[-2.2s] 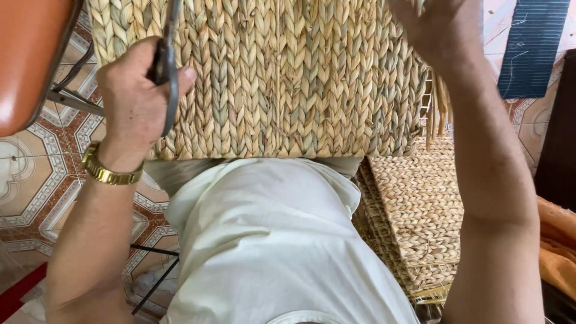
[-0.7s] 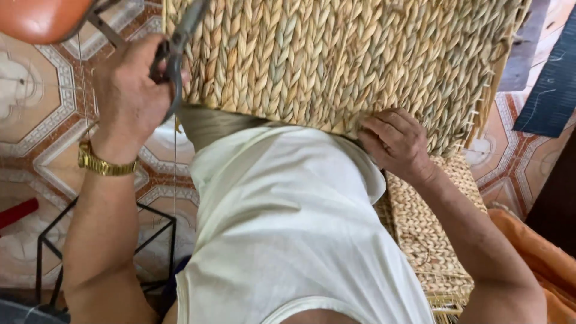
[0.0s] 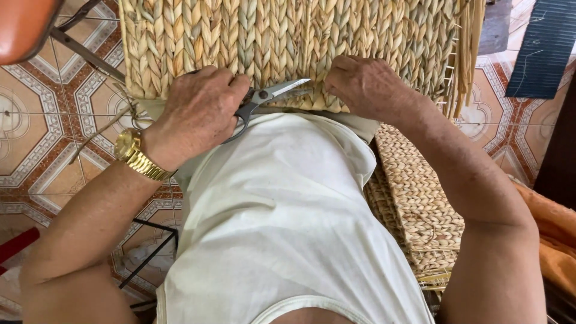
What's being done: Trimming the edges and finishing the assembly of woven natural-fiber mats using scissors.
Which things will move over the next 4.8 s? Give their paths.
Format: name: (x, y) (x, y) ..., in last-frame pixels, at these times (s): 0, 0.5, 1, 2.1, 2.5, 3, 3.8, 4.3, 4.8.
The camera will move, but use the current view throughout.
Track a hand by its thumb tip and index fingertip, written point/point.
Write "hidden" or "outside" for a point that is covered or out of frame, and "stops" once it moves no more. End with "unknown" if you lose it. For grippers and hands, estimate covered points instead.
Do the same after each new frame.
black-handled scissors: (258, 97) (274, 100) (249, 68) (231, 70) (253, 76) (185, 48) outside outside outside
woven fiber mat: (292, 40) (289, 42) (278, 46) (296, 39) (296, 38) (313, 17) outside outside outside
left hand: (230, 108)/(237, 88) (248, 103)/(255, 92) (239, 82)/(228, 83) (205, 87)/(210, 67) (222, 76)/(228, 66) (176, 59)/(171, 53) outside outside outside

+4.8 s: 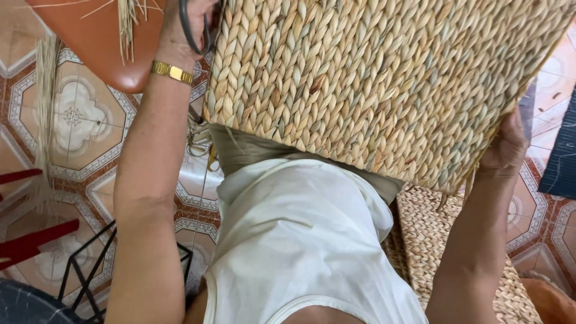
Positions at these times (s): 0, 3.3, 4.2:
black-handled scissors: (196, 25) (119, 7) (186, 76)
woven fiber mat: (373, 76) (339, 28) (325, 75)
left hand: outside/(210, 1) outside/(150, 19) (203, 81)/(201, 93)

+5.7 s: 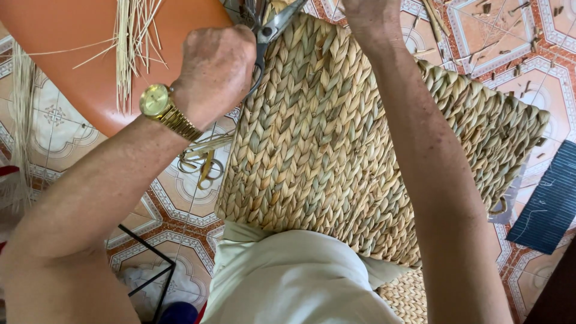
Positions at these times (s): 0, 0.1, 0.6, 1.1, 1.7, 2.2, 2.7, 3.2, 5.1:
black-handled scissors: (264, 36) (255, 38) (254, 75) (261, 76) (277, 69) (287, 61) (260, 62) (262, 84) (128, 75)
left hand: (235, 51)/(233, 56) (238, 60)/(227, 58) (226, 97)/(225, 78) (228, 85)/(234, 63) (246, 74)/(250, 61) (257, 67)/(260, 45) (231, 76)/(231, 61) (232, 89)/(234, 69) (132, 85)/(103, 86)
right hand: outside outside/(365, 0) (316, 43)/(319, 39) (319, 45)/(317, 43) (331, 36)/(327, 38) (338, 25)/(330, 29) (376, 5)/outside (319, 46)/(324, 55) unknown

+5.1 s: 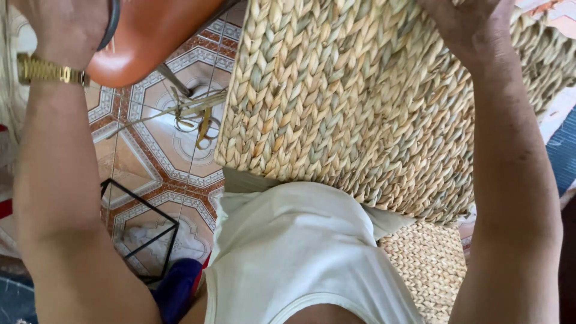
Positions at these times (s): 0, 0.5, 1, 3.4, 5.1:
black-handled scissors: (111, 22) (204, 100) (208, 102) (456, 48) (568, 62)
woven fiber mat: hidden (376, 93) (367, 91) (421, 96) (421, 96)
left hand: (116, 34)/(84, 35) (204, 109)/(197, 82) (196, 110)/(205, 83) (352, 54)/(360, 28) (498, 50)/(499, 42)

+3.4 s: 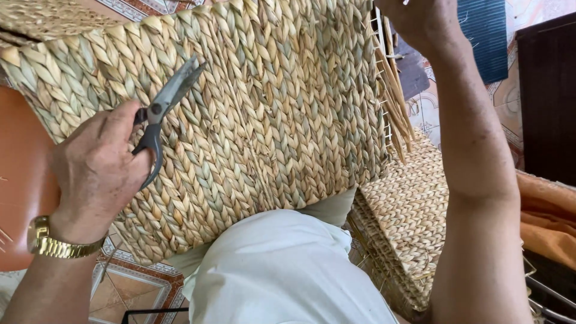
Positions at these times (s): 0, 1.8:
black-handled scissors: (156, 112) (268, 47)
left hand: (147, 128)/(133, 108) (256, 44)/(250, 39)

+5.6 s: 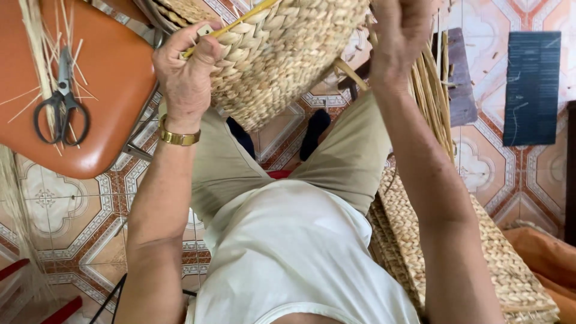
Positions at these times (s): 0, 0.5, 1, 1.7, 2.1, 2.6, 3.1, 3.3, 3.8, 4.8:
woven fiber mat: (275, 54) (273, 63) (272, 59) (264, 89) (270, 98) (265, 92) (265, 92) (265, 92) (253, 81) (249, 63)
dried fiber strand: hidden hidden hidden hidden (448, 76) (477, 86) (348, 86) (287, 108) (165, 119) (126, 79)
left hand: (211, 47)/(217, 29) (172, 42)/(184, 33) (157, 30)/(170, 29) (177, 83)/(181, 82) (190, 96)/(192, 91) (190, 79)/(185, 62) (328, 76)/(337, 52) (242, 30)/(260, 36) (157, 93)/(163, 87) (99, 15)/(111, 23)

